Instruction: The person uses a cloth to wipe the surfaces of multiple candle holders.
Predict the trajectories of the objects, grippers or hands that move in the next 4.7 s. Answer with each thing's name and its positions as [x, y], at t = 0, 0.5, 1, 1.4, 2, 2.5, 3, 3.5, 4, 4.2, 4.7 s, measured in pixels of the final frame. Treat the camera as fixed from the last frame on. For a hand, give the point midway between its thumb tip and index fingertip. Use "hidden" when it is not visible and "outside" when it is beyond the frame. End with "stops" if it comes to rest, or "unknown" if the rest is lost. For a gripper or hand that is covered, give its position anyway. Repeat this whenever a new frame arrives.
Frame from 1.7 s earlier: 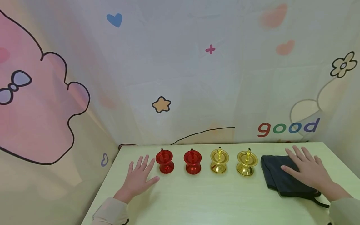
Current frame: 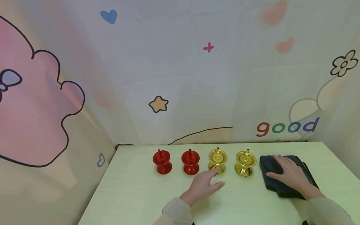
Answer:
gold candle holder: [245, 163] [245, 163] [245, 163] [245, 163] [245, 163] [248, 163] [248, 169] [245, 167] [246, 168] [245, 170] [244, 171]
dark gray cloth: [285, 177] [285, 177] [285, 177] [285, 177] [285, 177] [287, 176] [288, 174] [278, 166] [267, 172] [261, 175] [263, 182]
left hand: [222, 171] [230, 164] [236, 160] [242, 156] [245, 155] [245, 156] [246, 160] [243, 159] [246, 162] [245, 162] [243, 163]
right hand: [265, 161] [263, 162] [262, 162] [261, 163] [262, 164] [265, 165] [275, 160] [279, 152] [263, 153] [259, 153] [249, 156]

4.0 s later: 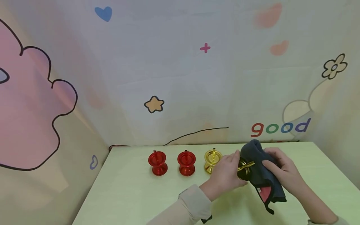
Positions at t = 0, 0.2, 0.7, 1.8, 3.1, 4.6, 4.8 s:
gold candle holder: [242, 169] [241, 170] [240, 172] [228, 173] [225, 176] [218, 178] [216, 181]
dark gray cloth: [263, 173] [257, 176] [259, 182] [263, 173] [257, 192] [245, 195] [246, 196]
left hand: [242, 162] [241, 162] [239, 164] [231, 165] [232, 172] [224, 173] [223, 176]
right hand: [258, 153] [254, 153] [245, 157] [243, 160] [234, 170] [224, 170] [223, 174]

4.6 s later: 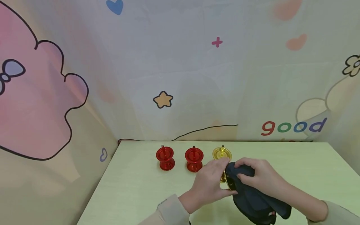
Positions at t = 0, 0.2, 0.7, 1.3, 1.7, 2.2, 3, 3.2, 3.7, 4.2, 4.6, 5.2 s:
gold candle holder: [227, 177] [225, 180] [224, 178] [220, 181] [225, 178] [222, 181] [223, 173] [224, 174] [222, 173] [223, 175] [223, 178] [223, 173]
dark gray cloth: [256, 195] [256, 196] [252, 192] [254, 195] [251, 190] [252, 193] [257, 187] [255, 190] [247, 189] [249, 192] [250, 193] [246, 191]
left hand: [233, 172] [232, 174] [231, 173] [230, 173] [232, 173] [232, 173] [228, 166] stops
right hand: [234, 168] [233, 173] [232, 169] [232, 175] [233, 168] [232, 174] [239, 159] [235, 167] [231, 167] [232, 168] stops

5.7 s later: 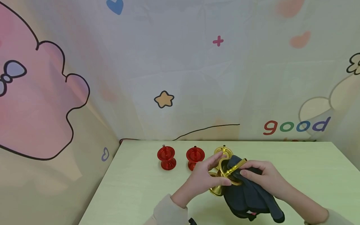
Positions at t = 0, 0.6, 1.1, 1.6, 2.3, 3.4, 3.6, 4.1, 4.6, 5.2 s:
gold candle holder: [226, 176] [223, 170] [226, 173] [223, 171] [226, 172] [225, 173] [225, 172] [228, 184] [228, 173] [221, 167]
dark gray cloth: [250, 191] [248, 190] [253, 189] [249, 190] [253, 189] [253, 189] [251, 189] [257, 196] [253, 189] [255, 179]
left hand: [226, 161] [229, 162] [226, 161] [229, 165] [227, 161] [227, 162] [229, 164] [229, 169] [230, 167] [220, 157]
right hand: [237, 167] [236, 164] [238, 164] [237, 164] [240, 161] [238, 162] [237, 163] [240, 172] [239, 162] [255, 152]

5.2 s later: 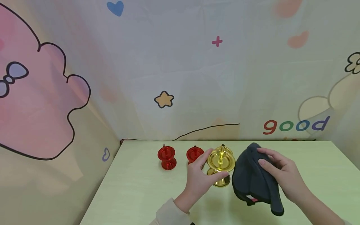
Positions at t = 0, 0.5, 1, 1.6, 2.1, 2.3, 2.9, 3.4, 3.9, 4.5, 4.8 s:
gold candle holder: [220, 166] [223, 164] [222, 167] [228, 177] [227, 175] [227, 176] [226, 173] [228, 178] [226, 172] [227, 176] [227, 172]
dark gray cloth: [255, 178] [249, 182] [246, 188] [252, 190] [251, 190] [251, 190] [249, 191] [246, 192] [248, 190] stops
left hand: [220, 156] [220, 153] [220, 155] [226, 162] [222, 160] [222, 158] stops
right hand: [254, 151] [240, 165] [233, 170] [239, 169] stops

